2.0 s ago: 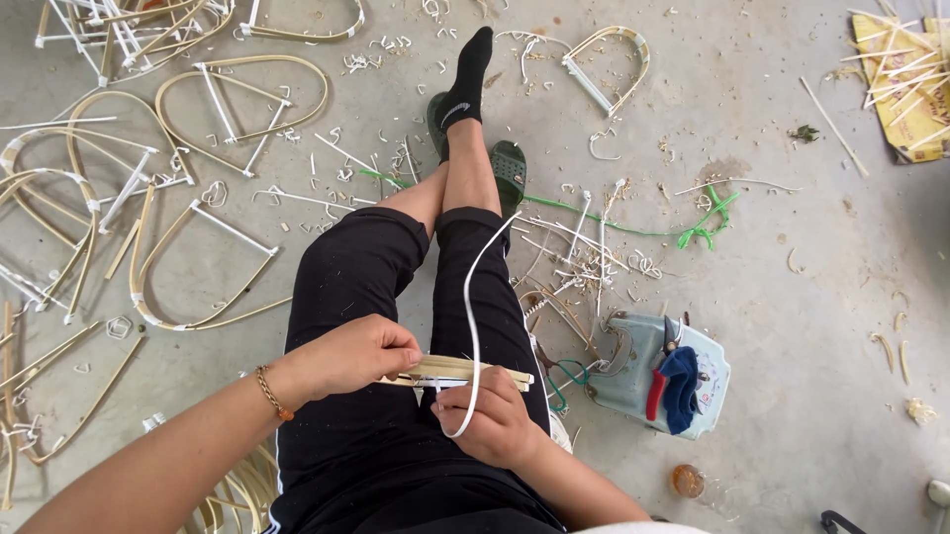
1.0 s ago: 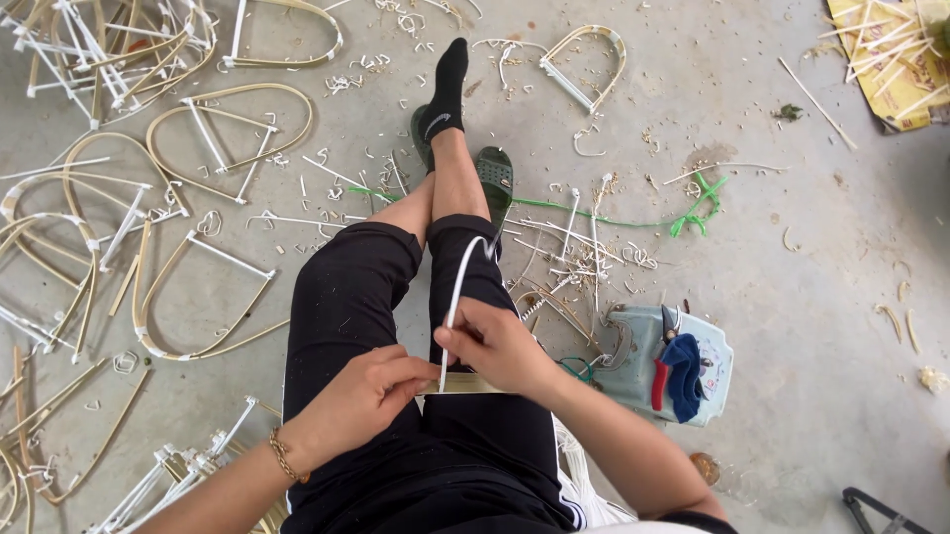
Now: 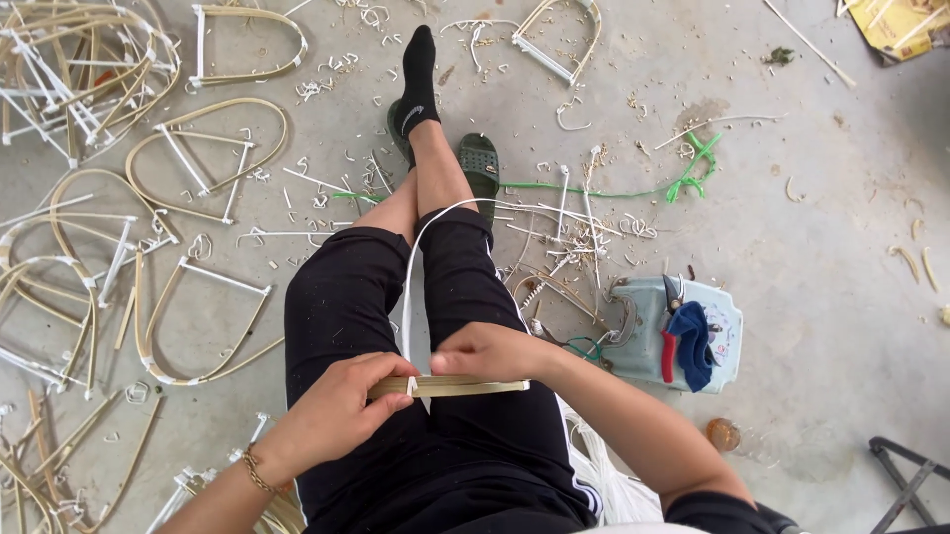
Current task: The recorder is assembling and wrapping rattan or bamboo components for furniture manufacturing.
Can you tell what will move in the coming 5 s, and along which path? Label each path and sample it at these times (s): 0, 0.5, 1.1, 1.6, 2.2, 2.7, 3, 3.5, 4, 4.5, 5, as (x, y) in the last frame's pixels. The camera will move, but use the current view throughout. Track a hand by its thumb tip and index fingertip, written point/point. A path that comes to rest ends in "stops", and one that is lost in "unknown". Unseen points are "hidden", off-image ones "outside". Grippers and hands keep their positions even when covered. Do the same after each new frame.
U-shaped bamboo frame with white crossbars: (453, 386) (435, 369) (448, 373) (452, 382) (431, 382) (448, 381) (446, 390) (447, 385) (434, 374) (452, 381) (407, 327)
long white binding strip: (413, 260) (406, 263) (462, 338) (443, 299) (359, 253) (393, 477) (424, 341) (510, 285) (475, 297) (429, 327) (517, 231)
left hand: (412, 396)/(416, 372) (410, 363)/(420, 356) (411, 370)/(416, 372) (426, 412)/(418, 389) (410, 395)/(417, 377) (418, 401)/(421, 386) (425, 419)/(427, 388) (409, 402)/(416, 377) (409, 391)/(411, 374) (422, 407)/(421, 377) (337, 321)/(356, 282)
right hand: (434, 374)/(441, 379) (440, 382)/(424, 378) (418, 438)/(423, 427) (422, 330)/(433, 345) (455, 384)/(452, 382) (428, 451)/(429, 439) (437, 346)/(442, 351) (494, 263)/(497, 267) (458, 380)/(449, 377) (424, 333)/(434, 345) (528, 221)/(529, 230)

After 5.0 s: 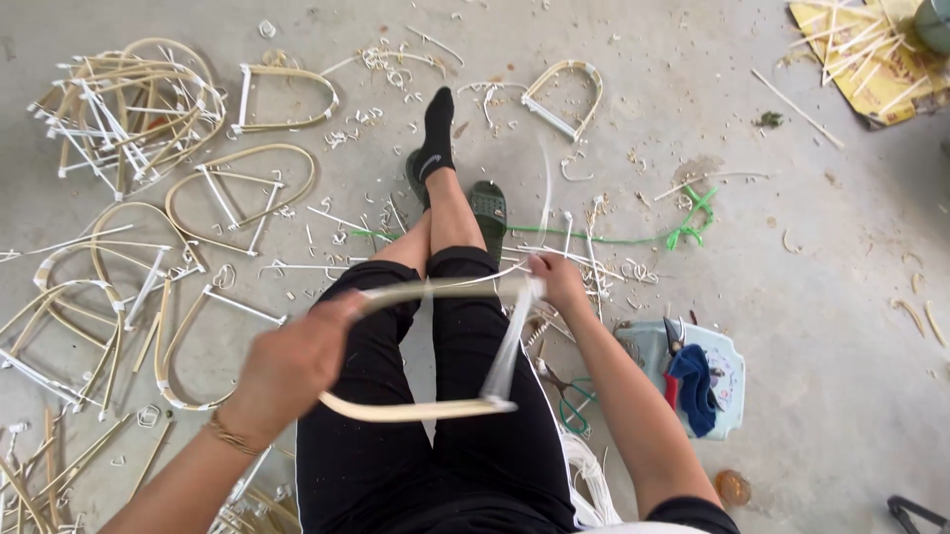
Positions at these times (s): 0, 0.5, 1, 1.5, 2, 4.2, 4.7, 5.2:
U-shaped bamboo frame with white crossbars: (416, 349) (405, 304) (426, 310) (432, 330) (423, 328) (236, 186) (421, 242) (507, 336)
long white binding strip: (520, 267) (504, 311) (530, 274) (557, 276) (532, 256) (478, 336) (464, 250) (443, 256)
left hand: (350, 341)/(370, 305) (365, 350)/(378, 343) (378, 349)/(409, 363) (388, 357)/(418, 378) (388, 355)/(422, 382) (310, 239)/(319, 238) (424, 279)/(446, 279) (435, 299)/(440, 302)
right hand: (530, 258)/(531, 267) (615, 300)/(606, 294) (505, 313)/(497, 305) (426, 322)/(424, 305) (410, 351)/(411, 335) (656, 413)/(661, 416) (450, 316)/(450, 318) (559, 319)/(555, 308)

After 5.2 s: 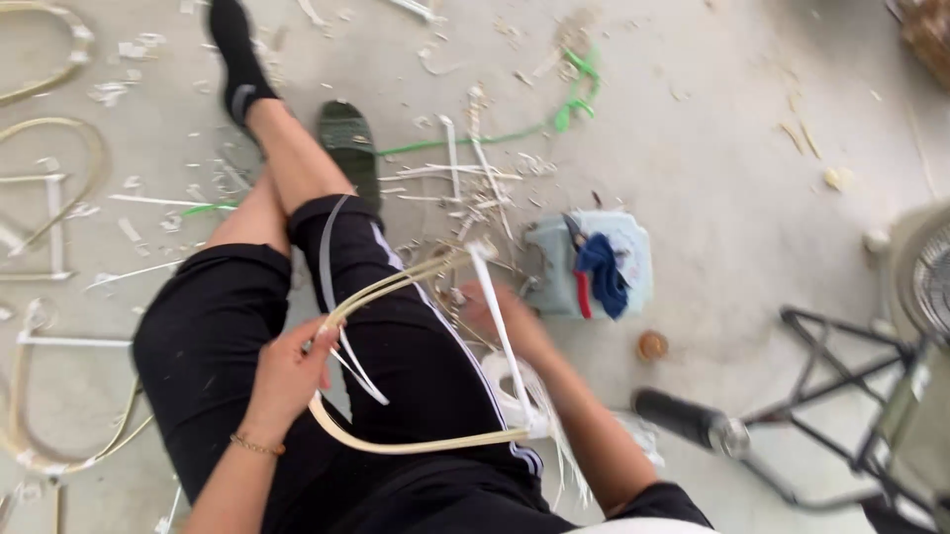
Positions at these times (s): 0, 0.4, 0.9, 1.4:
U-shaped bamboo frame with white crossbars: (423, 349) (343, 385) (347, 402) (341, 401)
long white binding strip: (328, 282) (288, 262) (306, 286) (294, 278)
left hand: (330, 334)/(340, 333) (294, 374)/(302, 340) (322, 422)/(325, 400) (296, 392)/(312, 351)
right hand: (476, 313)/(469, 301) (368, 339)/(350, 337) (358, 407)/(366, 399) (359, 392)/(343, 348)

